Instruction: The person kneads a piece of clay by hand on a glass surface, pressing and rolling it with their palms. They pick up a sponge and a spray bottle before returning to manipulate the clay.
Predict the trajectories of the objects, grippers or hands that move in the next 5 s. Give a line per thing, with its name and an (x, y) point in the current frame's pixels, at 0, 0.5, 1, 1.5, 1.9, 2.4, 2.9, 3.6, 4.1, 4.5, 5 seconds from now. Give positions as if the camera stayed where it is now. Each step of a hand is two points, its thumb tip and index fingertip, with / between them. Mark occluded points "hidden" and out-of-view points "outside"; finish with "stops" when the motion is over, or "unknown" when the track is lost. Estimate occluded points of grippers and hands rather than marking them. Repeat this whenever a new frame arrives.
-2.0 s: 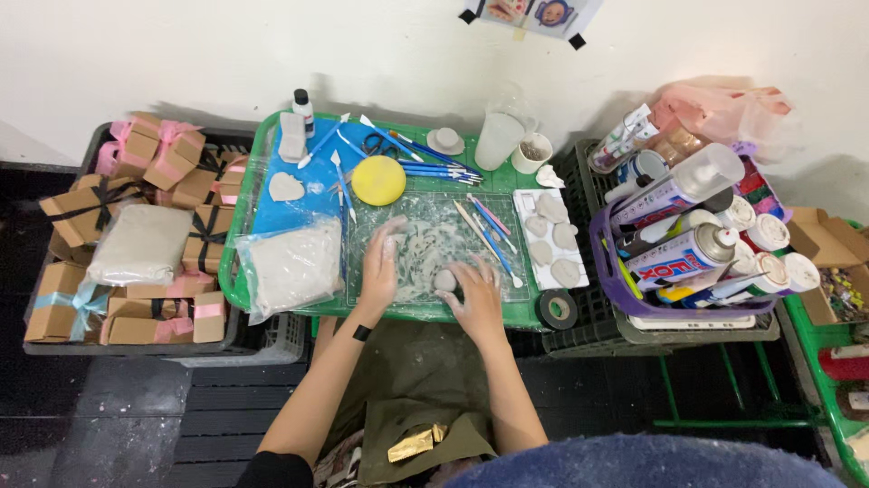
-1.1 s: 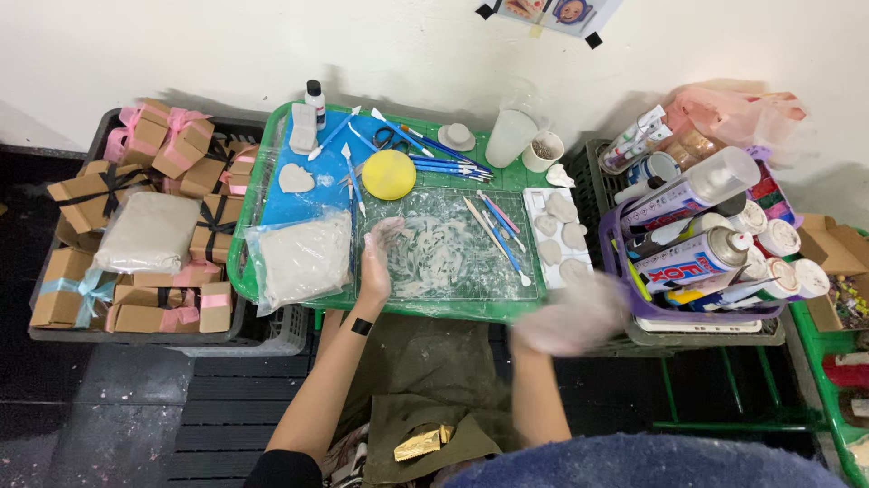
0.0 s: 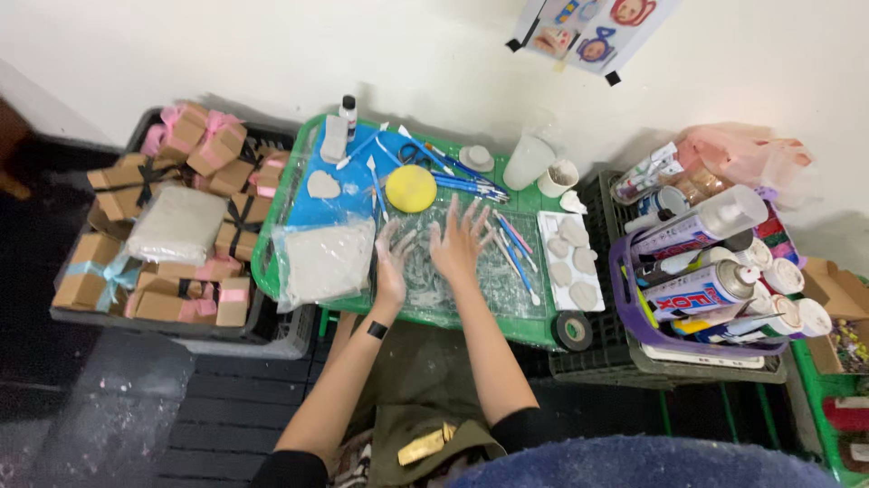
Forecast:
small gray clay lump: hidden hidden (445, 246) (443, 254) (445, 251) (448, 247) (453, 241) (452, 242) (466, 249) (479, 255) (610, 260)
left hand: (379, 241)/(394, 220) (380, 239)/(390, 217) (381, 243)/(389, 217) (383, 241)/(399, 218) (384, 243)/(403, 220) (379, 243)/(405, 221) (388, 243)/(407, 219) (391, 245)/(416, 225) (398, 244)/(418, 226) (393, 248)/(420, 229) (387, 245)/(418, 228)
right hand: (433, 223)/(457, 193) (431, 210)/(455, 179) (447, 232)/(453, 211) (438, 269)/(448, 236) (441, 269)/(447, 241) (446, 265)/(447, 239) (452, 253)/(456, 232) (447, 256)/(446, 228) (450, 261)/(446, 235) (463, 248)/(473, 233) (601, 269)/(597, 250)

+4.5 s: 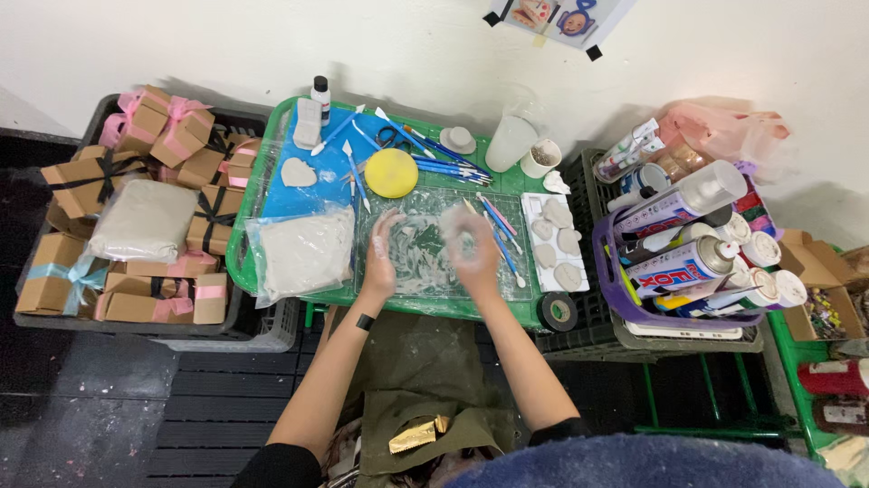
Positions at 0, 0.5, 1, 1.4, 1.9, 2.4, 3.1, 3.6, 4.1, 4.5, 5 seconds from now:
small gray clay lump: (466, 244) (599, 246) (419, 255) (452, 243) (537, 236) (413, 262) (549, 227) (451, 262) (603, 258) (451, 247) (444, 245)
right hand: (449, 236)/(459, 222) (590, 254)/(584, 235) (423, 259)/(431, 227) (441, 246)/(443, 242) (524, 255)/(543, 216) (403, 275)/(413, 245) (529, 242)/(582, 229) (450, 277)/(464, 256) (570, 256)/(618, 247) (457, 261)/(467, 236) (422, 205)/(440, 173)

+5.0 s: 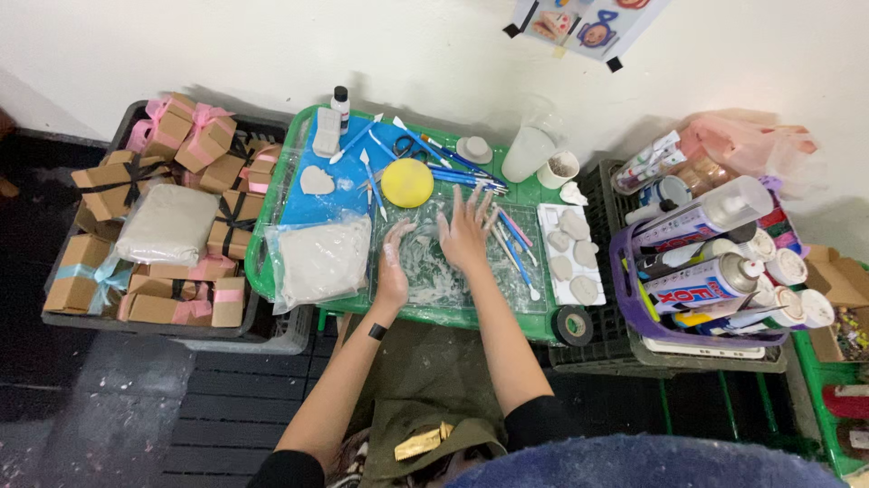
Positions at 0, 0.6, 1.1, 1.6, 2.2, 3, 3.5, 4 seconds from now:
small gray clay lump: (460, 256) (452, 253) (456, 257) (452, 253) (538, 230) (432, 246) (428, 250) (474, 268)
left hand: (388, 246)/(413, 226) (393, 246)/(418, 226) (394, 248)/(418, 230) (392, 247)/(417, 230) (388, 249)/(415, 233) (388, 248)/(404, 222) (384, 250)/(402, 223) (416, 250)/(420, 227)
right hand: (439, 215)/(458, 184) (482, 206)/(493, 191) (451, 271)/(471, 247) (445, 266)/(463, 242) (544, 226)/(531, 221) (446, 249)/(452, 225) (429, 261)/(436, 241) (520, 243)/(491, 250)

